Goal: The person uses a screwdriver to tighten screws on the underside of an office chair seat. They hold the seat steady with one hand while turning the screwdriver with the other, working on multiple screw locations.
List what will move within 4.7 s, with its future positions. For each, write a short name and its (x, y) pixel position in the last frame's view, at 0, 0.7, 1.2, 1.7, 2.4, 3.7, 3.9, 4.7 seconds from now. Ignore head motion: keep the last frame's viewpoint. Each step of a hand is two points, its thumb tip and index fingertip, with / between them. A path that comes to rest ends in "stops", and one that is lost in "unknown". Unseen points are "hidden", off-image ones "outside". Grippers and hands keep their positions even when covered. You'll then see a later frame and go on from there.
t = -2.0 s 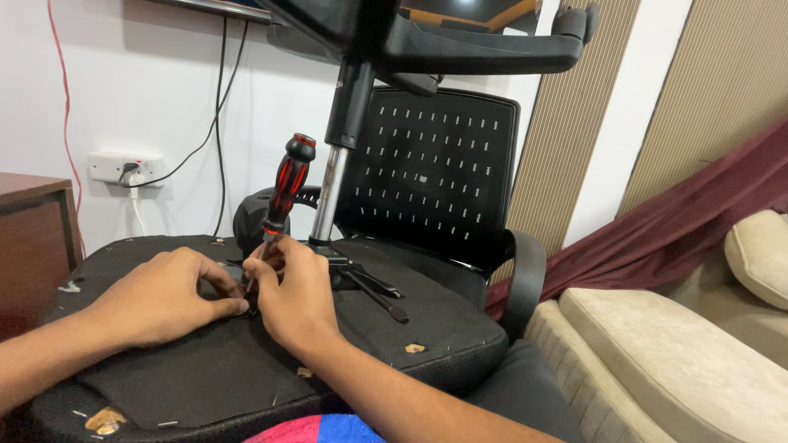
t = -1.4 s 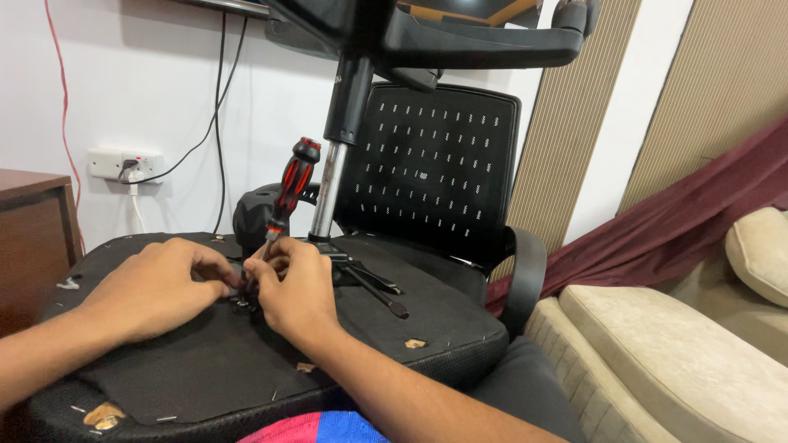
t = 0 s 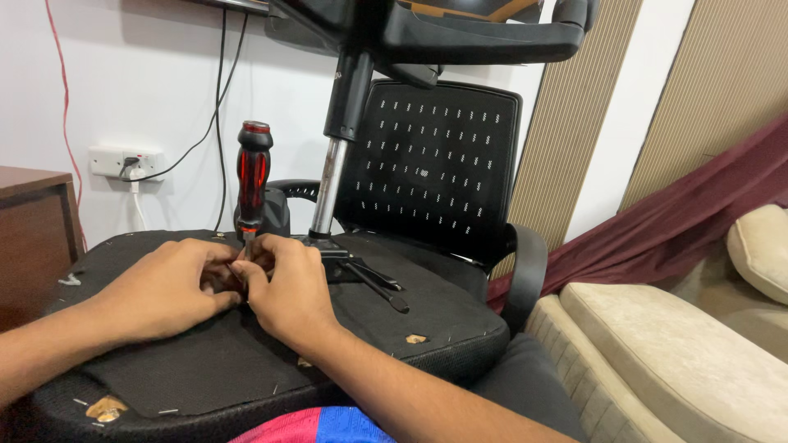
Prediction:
red and black screwdriver: (250, 206) (260, 204) (260, 203) (246, 202) (253, 203) (252, 201) (238, 201) (228, 203)
left hand: (242, 297)/(243, 269) (244, 298)/(241, 267) (243, 299)/(240, 257) (247, 296)/(240, 258) (244, 246)/(245, 235) (259, 197)/(272, 197) (254, 163)/(248, 163) (266, 153)/(213, 168)

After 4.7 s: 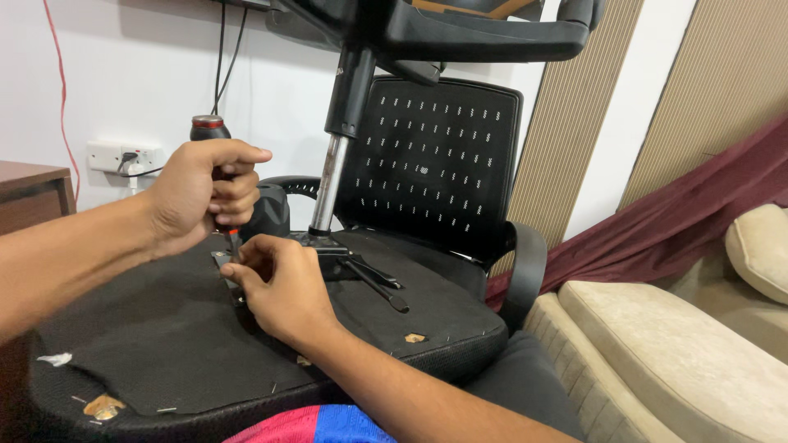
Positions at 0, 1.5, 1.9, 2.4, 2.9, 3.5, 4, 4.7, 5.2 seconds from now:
red and black screwdriver: (224, 203) (246, 207) (248, 209) (245, 211) (283, 201) (312, 197) (327, 198) (320, 196) (320, 198)
left hand: (263, 152)/(209, 168) (283, 155)/(234, 162) (299, 126)/(278, 153) (289, 143)/(233, 153) (224, 118)/(287, 174) (234, 309)/(249, 296) (149, 308)/(156, 282) (75, 431)/(136, 382) (110, 396)/(165, 384)
right hand: (227, 269)/(241, 268) (239, 260)/(234, 262) (236, 262)/(235, 269) (228, 264)/(241, 268) (262, 239)/(260, 246) (288, 222)/(283, 243) (312, 218)/(301, 243) (308, 220)/(302, 242) (308, 223)/(302, 246)

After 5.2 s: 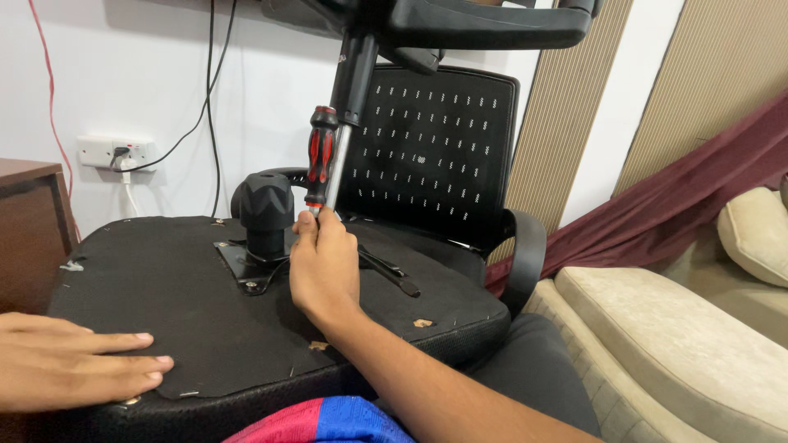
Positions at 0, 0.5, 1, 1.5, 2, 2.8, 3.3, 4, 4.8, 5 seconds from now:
red and black screwdriver: (316, 185) (323, 187) (313, 187) (327, 210) (304, 210) (301, 214) (286, 217) (253, 222) (209, 233) (223, 235)
black office chair seat with wheeled base: (320, 256) (320, 257) (304, 251) (302, 257) (308, 253) (309, 256) (294, 267) (297, 268) (283, 278) (287, 277)
left hand: (108, 390)/(164, 376) (91, 412)/(186, 361) (115, 397)/(212, 345) (158, 391)/(225, 327) (171, 373)/(217, 314) (169, 378)/(206, 321) (200, 388)/(203, 336) (200, 390)/(200, 346) (210, 378)/(203, 355) (196, 384)/(196, 361)
right hand: (305, 210)/(299, 233) (321, 211)/(313, 235) (316, 209)/(303, 240) (306, 221)/(284, 248) (262, 242)/(246, 271) (263, 249)/(256, 262) (247, 259)/(246, 271) (221, 281)/(220, 283) (181, 305)/(199, 313) (191, 300)/(211, 320)

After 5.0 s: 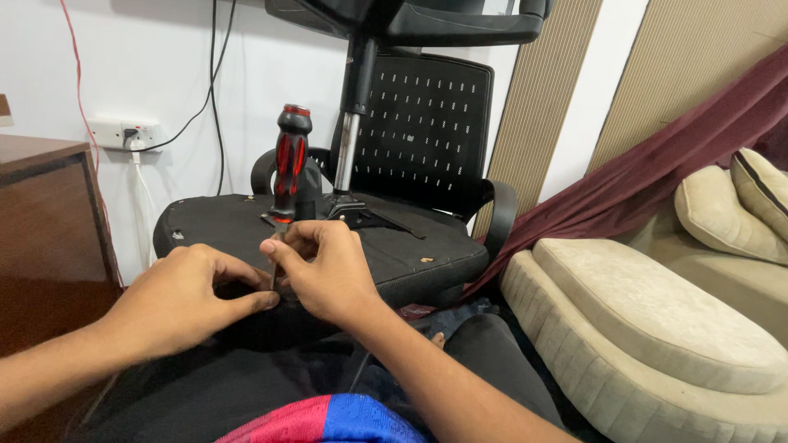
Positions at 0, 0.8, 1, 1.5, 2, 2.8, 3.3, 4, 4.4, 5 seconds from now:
red and black screwdriver: (284, 197) (298, 200) (303, 197) (298, 197) (271, 196) (299, 195) (282, 195) (286, 199) (293, 198) (290, 191)
left hand: (266, 306)/(259, 295) (274, 301)/(264, 288) (277, 297)/(271, 282) (277, 300)/(267, 284) (277, 300)/(267, 288) (276, 300)/(268, 286) (280, 299)/(268, 285) (243, 293)/(266, 283) (262, 292)/(273, 278) (253, 288)/(265, 279)
right hand: (265, 243)/(275, 260) (276, 231)/(277, 206) (290, 207)/(280, 199) (291, 199)/(288, 172) (258, 206)/(269, 177) (291, 198)/(344, 117) (270, 204)/(325, 110) (262, 196)/(299, 153) (255, 195)/(300, 193) (274, 172)/(283, 152)

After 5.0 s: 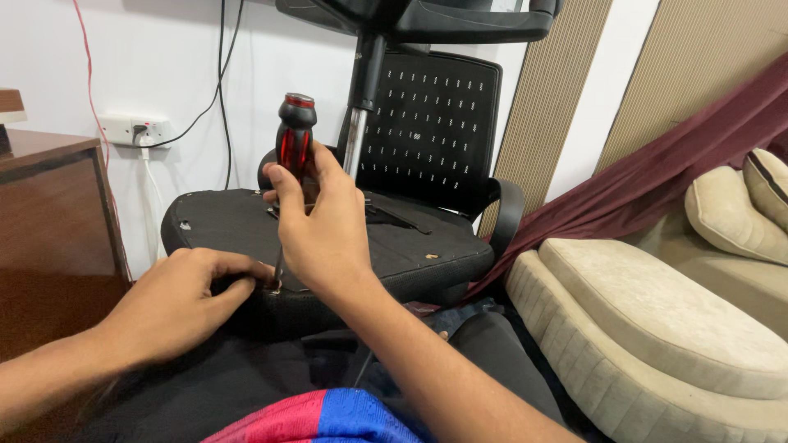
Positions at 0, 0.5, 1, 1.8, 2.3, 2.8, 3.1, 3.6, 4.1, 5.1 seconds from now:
red and black screwdriver: (289, 187) (283, 186) (310, 190) (292, 188) (289, 186) (287, 188) (278, 190) (275, 187) (282, 190) (260, 191)
left hand: (252, 285)/(265, 276) (251, 289)/(268, 271) (283, 293)/(276, 275) (262, 288)/(269, 275) (270, 295)/(262, 280) (293, 179)/(280, 149) (305, 167)/(278, 139) (286, 160)/(296, 160) (296, 82)/(314, 129) (256, 76)/(258, 135)
right hand: (272, 167)/(282, 147) (257, 169)/(269, 172) (280, 171)/(295, 176) (275, 233)/(276, 226) (276, 239)/(275, 236) (271, 241)/(274, 242) (271, 243)/(270, 237) (261, 244)/(266, 248) (266, 251)/(261, 255) (259, 258)/(257, 258)

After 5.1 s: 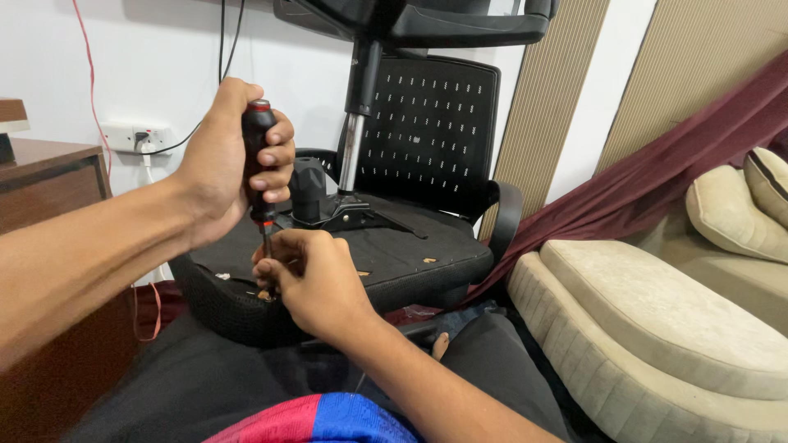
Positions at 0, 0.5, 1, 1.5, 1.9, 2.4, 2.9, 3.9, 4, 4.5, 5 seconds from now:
red and black screwdriver: (262, 197) (276, 200) (293, 198) (277, 198) (268, 197) (264, 193) (274, 190) (301, 180) (293, 180) (284, 184) (279, 194)
left hand: (258, 86)/(260, 143) (275, 93)/(305, 144) (312, 127)/(325, 136) (298, 160)/(293, 150) (275, 232)/(276, 205) (277, 227)/(266, 205) (268, 293)/(270, 265) (275, 283)/(276, 250) (276, 283)/(277, 249) (273, 284)/(272, 248) (267, 295)/(269, 275)
right hand: (262, 263)/(260, 263) (259, 260)/(270, 263) (267, 262)/(270, 267) (268, 266)/(265, 267) (262, 263)/(262, 261) (263, 259)/(273, 261) (268, 255)/(275, 259) (276, 234)/(285, 254) (273, 236)/(282, 252) (268, 245)/(277, 257) (262, 256)/(269, 254)

